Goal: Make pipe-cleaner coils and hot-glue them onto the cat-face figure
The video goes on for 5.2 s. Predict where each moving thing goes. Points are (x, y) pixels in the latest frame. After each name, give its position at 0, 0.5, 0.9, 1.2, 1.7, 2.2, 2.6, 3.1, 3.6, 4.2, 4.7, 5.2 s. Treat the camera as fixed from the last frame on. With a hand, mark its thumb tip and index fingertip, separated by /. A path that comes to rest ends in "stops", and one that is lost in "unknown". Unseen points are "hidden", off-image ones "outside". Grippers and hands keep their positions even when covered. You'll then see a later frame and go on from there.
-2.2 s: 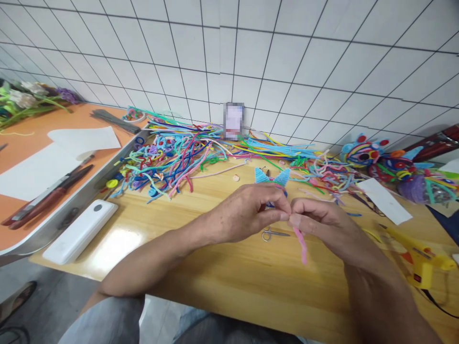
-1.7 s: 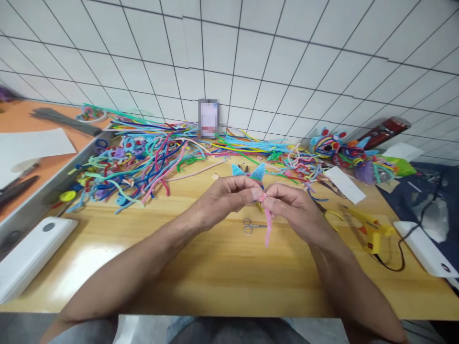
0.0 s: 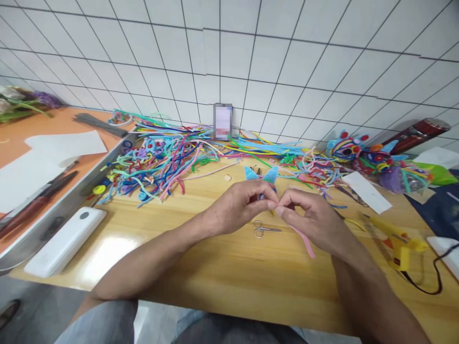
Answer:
pink pipe cleaner: (297, 230) (280, 217) (283, 217) (283, 216) (284, 221) (283, 223) (283, 213) (279, 215) (277, 202) (277, 197) (274, 195) (274, 194)
left hand: (280, 204)/(276, 208) (279, 191)/(271, 199) (280, 194)/(270, 199) (282, 195)/(273, 199) (277, 200)/(272, 204) (280, 201)/(273, 205) (281, 191)/(273, 198) (282, 194)/(271, 200) (277, 200)/(275, 204) (281, 197)/(278, 200) (277, 193)/(271, 197) (270, 194)/(272, 200)
right hand: (272, 206)/(283, 217) (272, 198)/(280, 210) (270, 198)/(275, 208) (272, 200)/(277, 209) (271, 204)/(278, 214) (274, 204)/(282, 216) (275, 197)/(280, 209) (271, 198)/(277, 209) (276, 200)/(279, 209) (279, 196)/(281, 204) (276, 195)/(277, 201) (278, 196)/(277, 205)

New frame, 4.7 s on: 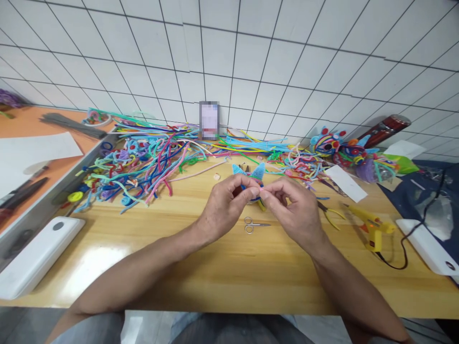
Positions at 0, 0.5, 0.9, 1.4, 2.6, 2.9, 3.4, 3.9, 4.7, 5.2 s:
right hand: (262, 191)/(263, 197) (264, 192)/(263, 200) (263, 190)/(265, 197) (263, 188)/(265, 195) (265, 190)/(266, 199) (265, 192)/(263, 199) (268, 194)/(271, 206) (262, 190)/(263, 196) (264, 190)/(266, 199) (261, 189)/(263, 194)

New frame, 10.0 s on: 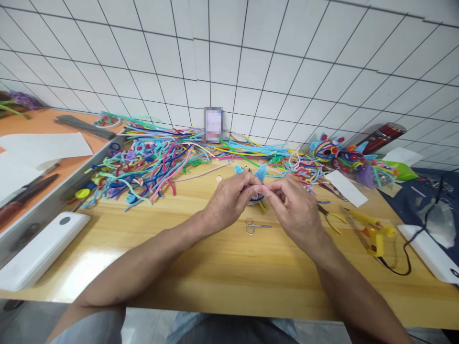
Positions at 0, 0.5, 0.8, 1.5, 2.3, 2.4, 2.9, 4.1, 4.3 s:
right hand: (264, 190)/(266, 195) (265, 190)/(264, 194) (264, 189)/(267, 196) (266, 189)/(265, 195) (266, 187)/(267, 194) (267, 188)/(267, 195) (265, 188)/(262, 192) (261, 190)/(260, 190) (263, 190)/(262, 186)

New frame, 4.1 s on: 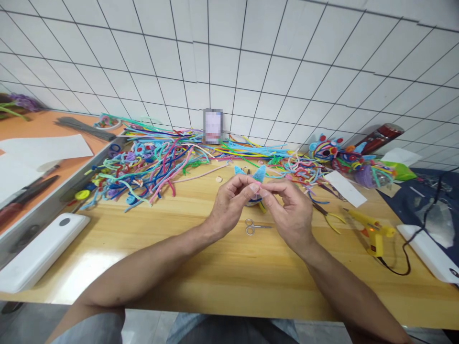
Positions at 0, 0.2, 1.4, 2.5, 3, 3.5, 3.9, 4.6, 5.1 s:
pink pipe cleaner: (259, 185) (260, 188) (257, 190) (299, 289) (293, 252) (278, 232) (270, 234) (267, 238) (270, 238)
left hand: (264, 183)/(256, 189) (263, 183)/(256, 187) (262, 185)/(257, 191) (324, 321)/(295, 292) (310, 264)/(289, 257) (285, 234)/(276, 235) (270, 231)/(266, 235) (268, 235)/(265, 241) (274, 240)/(267, 243)
right hand: (260, 190)/(259, 190) (262, 190)/(261, 186) (259, 192)/(258, 191) (302, 284)/(296, 283) (295, 254)/(292, 254) (282, 233)/(281, 229) (282, 237)/(280, 230) (270, 236)/(262, 225) (272, 236)/(266, 236)

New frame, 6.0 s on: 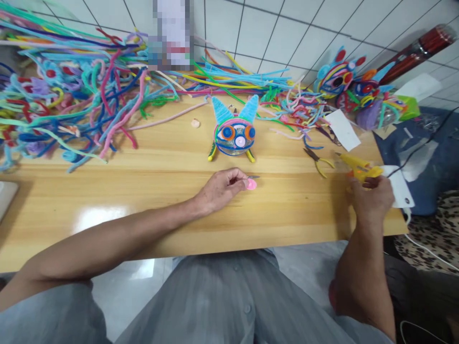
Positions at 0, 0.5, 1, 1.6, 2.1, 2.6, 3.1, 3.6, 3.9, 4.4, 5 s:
yellow hot glue gun: (361, 168) (344, 148) (293, 161) (287, 165) (287, 164) (291, 165) (399, 148) (378, 160) (365, 167) stops
right hand: (345, 180)/(368, 181) (310, 162)/(325, 158) (280, 170)/(281, 158) (278, 172)/(276, 162) (278, 172)/(277, 163) (280, 172)/(281, 163) (377, 153)/(378, 162) unknown

